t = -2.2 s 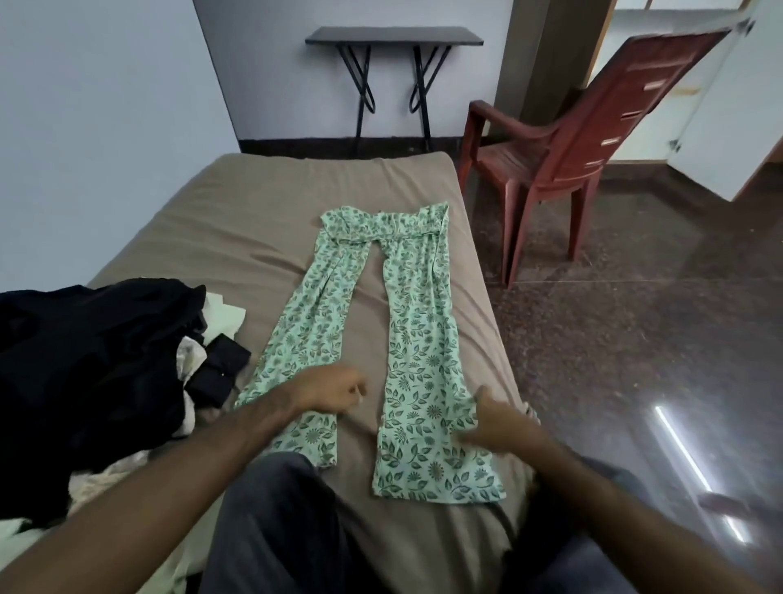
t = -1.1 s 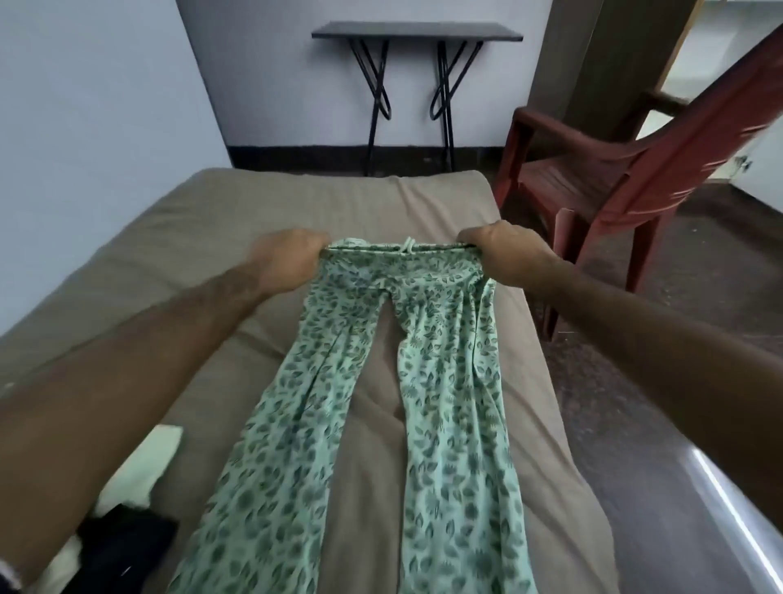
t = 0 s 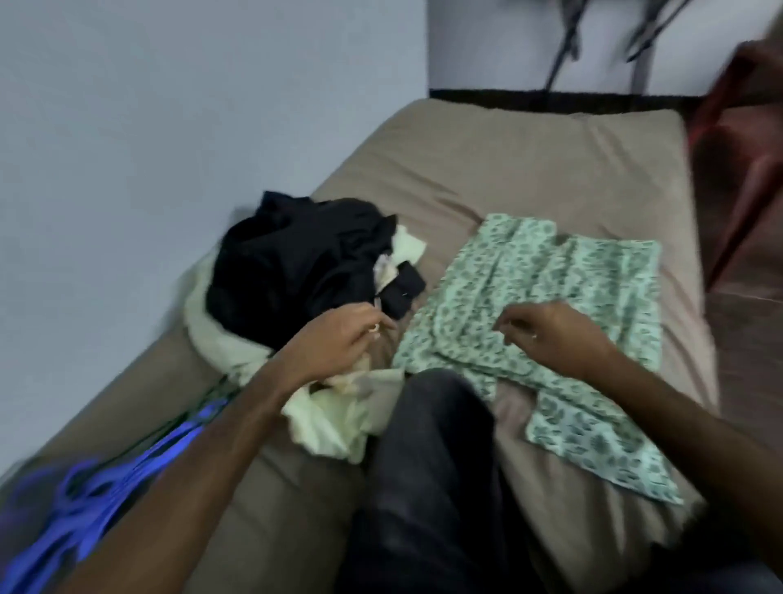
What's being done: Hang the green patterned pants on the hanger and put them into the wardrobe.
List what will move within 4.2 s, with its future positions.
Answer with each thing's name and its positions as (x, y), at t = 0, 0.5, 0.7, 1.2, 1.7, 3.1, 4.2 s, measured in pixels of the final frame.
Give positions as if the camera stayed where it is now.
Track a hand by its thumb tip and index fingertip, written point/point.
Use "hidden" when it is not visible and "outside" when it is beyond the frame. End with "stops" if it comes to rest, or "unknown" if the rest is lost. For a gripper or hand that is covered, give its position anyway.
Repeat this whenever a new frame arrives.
green patterned pants: (557, 294) (557, 294) (557, 294) (557, 294) (557, 294) (538, 299) (533, 296)
blue plastic hanger: (80, 521) (80, 521) outside outside (341, 259) (539, 320) (550, 271)
left hand: (374, 334)/(391, 328) (149, 516)/(133, 490) (152, 533)/(131, 498) (47, 461)/(57, 422) (164, 196)/(209, 189) (464, 331)/(479, 324) (520, 354)/(545, 323)
right hand: (504, 327)/(497, 330) (244, 456)/(213, 440) (233, 474)/(213, 462) (193, 488)/(183, 460) (387, 211)/(414, 185) (553, 282)/(545, 295) (569, 234)/(561, 250)

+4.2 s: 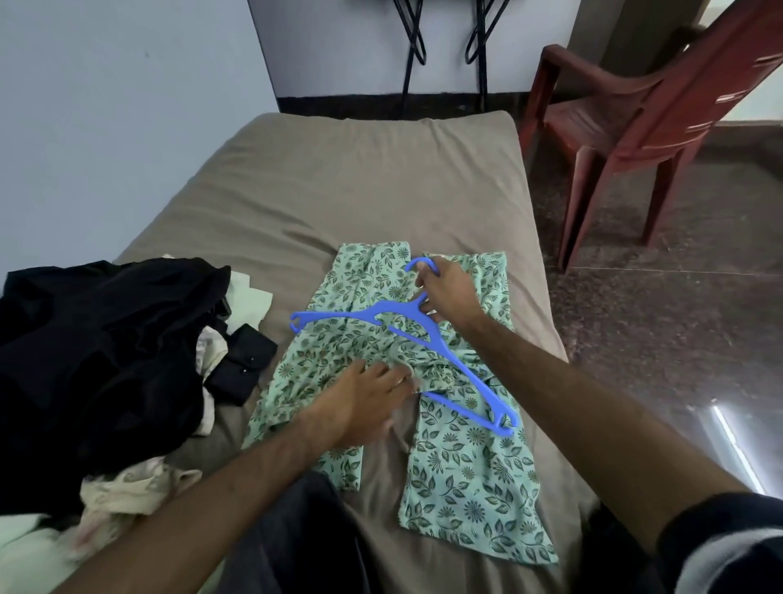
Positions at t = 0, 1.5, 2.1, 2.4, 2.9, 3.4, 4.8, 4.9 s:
green patterned pants: (391, 349) (408, 333) (411, 352) (416, 355) (418, 323) (416, 210) hidden hidden
blue plastic hanger: (404, 318) (410, 218) (410, 224) (414, 220) (425, 168) outside hidden hidden
left hand: (396, 412)/(417, 370) (375, 413)/(407, 391) (444, 320)/(463, 294) (440, 323)/(459, 296) (418, 282)/(428, 252) outside unknown
right hand: (423, 265)/(419, 283) (418, 183)/(421, 196) (430, 224)/(437, 227) (462, 243)/(459, 239) (473, 207)/(470, 197) outside unknown

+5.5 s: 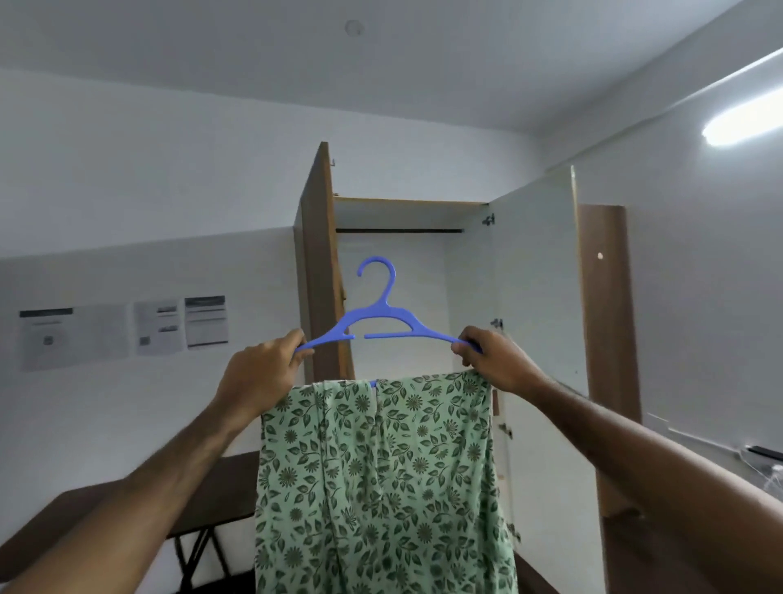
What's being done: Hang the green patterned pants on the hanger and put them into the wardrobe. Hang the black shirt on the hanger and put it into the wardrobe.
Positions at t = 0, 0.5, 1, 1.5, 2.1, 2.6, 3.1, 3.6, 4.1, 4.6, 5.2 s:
green patterned pants: (382, 484) (451, 388) (431, 353) (405, 326) (368, 303) (346, 290) (346, 286) (348, 294) (350, 298) (360, 296) hidden
blue plastic hanger: (379, 318) (445, 296) (426, 287) (406, 273) (377, 264) (356, 255) (356, 247) (362, 254) (362, 256) (366, 259) hidden
left hand: (305, 351)/(293, 354) (409, 316)/(403, 317) (402, 296)/(397, 299) (385, 279)/(384, 281) (359, 261)/(356, 261) (338, 248)/(339, 241) (341, 242)/(339, 239) (346, 251)/(345, 246) (344, 256)/(341, 249) (360, 319)/(352, 308) (414, 400)/(402, 389)
right hand: (455, 343)/(460, 354) (496, 321)/(491, 314) (457, 306)/(453, 296) (421, 303)/(417, 291) (382, 288)/(378, 278) (358, 278)/(356, 269) (351, 275)/(349, 266) (347, 283)/(343, 272) (347, 288)/(344, 277) (359, 316)/(353, 304) (406, 401)/(388, 388)

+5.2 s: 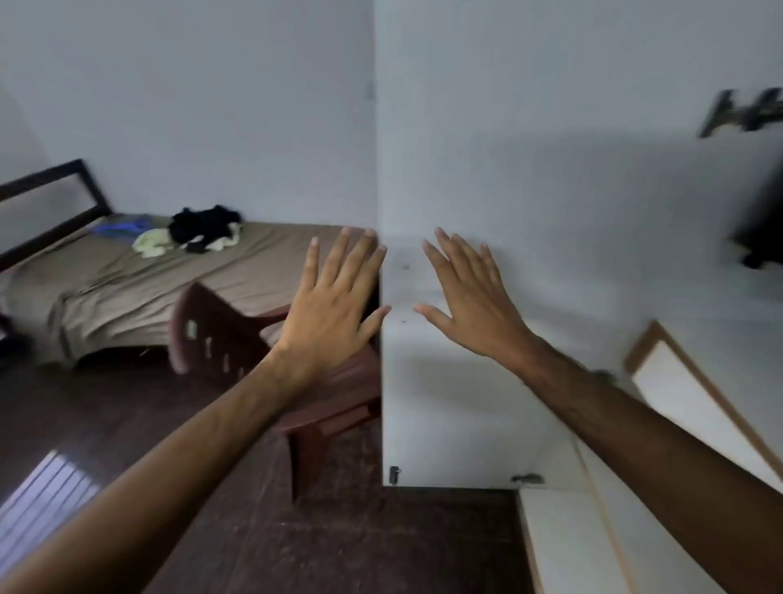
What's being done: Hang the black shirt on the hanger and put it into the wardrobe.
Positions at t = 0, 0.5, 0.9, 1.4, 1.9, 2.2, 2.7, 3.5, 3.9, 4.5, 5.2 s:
black shirt: (203, 225) (203, 225) (203, 225) (203, 225) (203, 225) (203, 225) (199, 229) (239, 256) (253, 266) (267, 273) (199, 234)
left hand: (387, 304)/(375, 248) (120, 311)/(100, 275) (33, 265)/(14, 238) (6, 219)/(5, 199) (56, 190)/(60, 179) (92, 196)/(97, 189) (149, 221)/(154, 218) (200, 232)/(210, 232) (221, 254)/(221, 256) (224, 259)/(234, 261) (156, 195)/(158, 195)
right hand: (418, 305)/(430, 246) (167, 307)/(169, 263) (75, 267)/(75, 232) (46, 224)/(54, 197) (96, 200)/(110, 186) (119, 200)/(132, 191) (163, 215)/(171, 211) (235, 229)/(231, 228) (231, 262)/(243, 262) (222, 276)/(234, 274) (147, 199)/(156, 203)

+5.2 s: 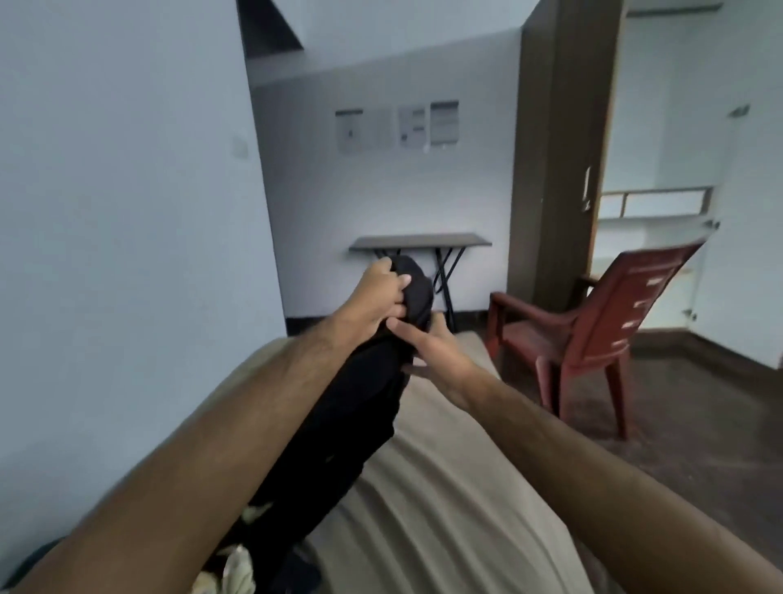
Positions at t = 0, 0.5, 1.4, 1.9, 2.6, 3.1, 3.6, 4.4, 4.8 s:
black shirt: (349, 410) (510, 191) (462, 247) (473, 277) (426, 255) (434, 238) (394, 169) (462, 170) (422, 167)
left hand: (406, 283)/(414, 277) (411, 23)/outside (392, 116)/(369, 73) (409, 99)/(424, 81) (371, 43)/(374, 19) (328, 33)/(350, 21) outside (310, 65)/(312, 73) outside
right hand: (386, 323)/(405, 315) outside outside outside (512, 32)/(514, 17) outside outside outside outside

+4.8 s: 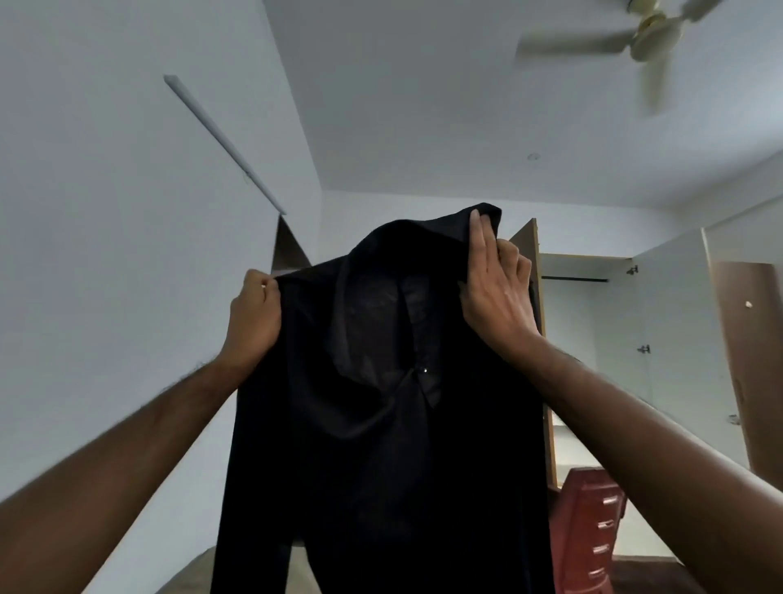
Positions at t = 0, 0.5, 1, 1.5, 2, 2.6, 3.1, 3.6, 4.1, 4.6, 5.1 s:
black shirt: (398, 423) (364, 509) outside outside outside outside outside outside outside outside outside
left hand: (269, 279)/(274, 289) (275, 337)/(269, 340) (284, 522)/(307, 519) outside outside outside outside outside outside outside outside
right hand: (472, 279)/(483, 216) (447, 367)/(463, 318) (416, 539)/(419, 502) outside outside outside outside outside outside outside outside

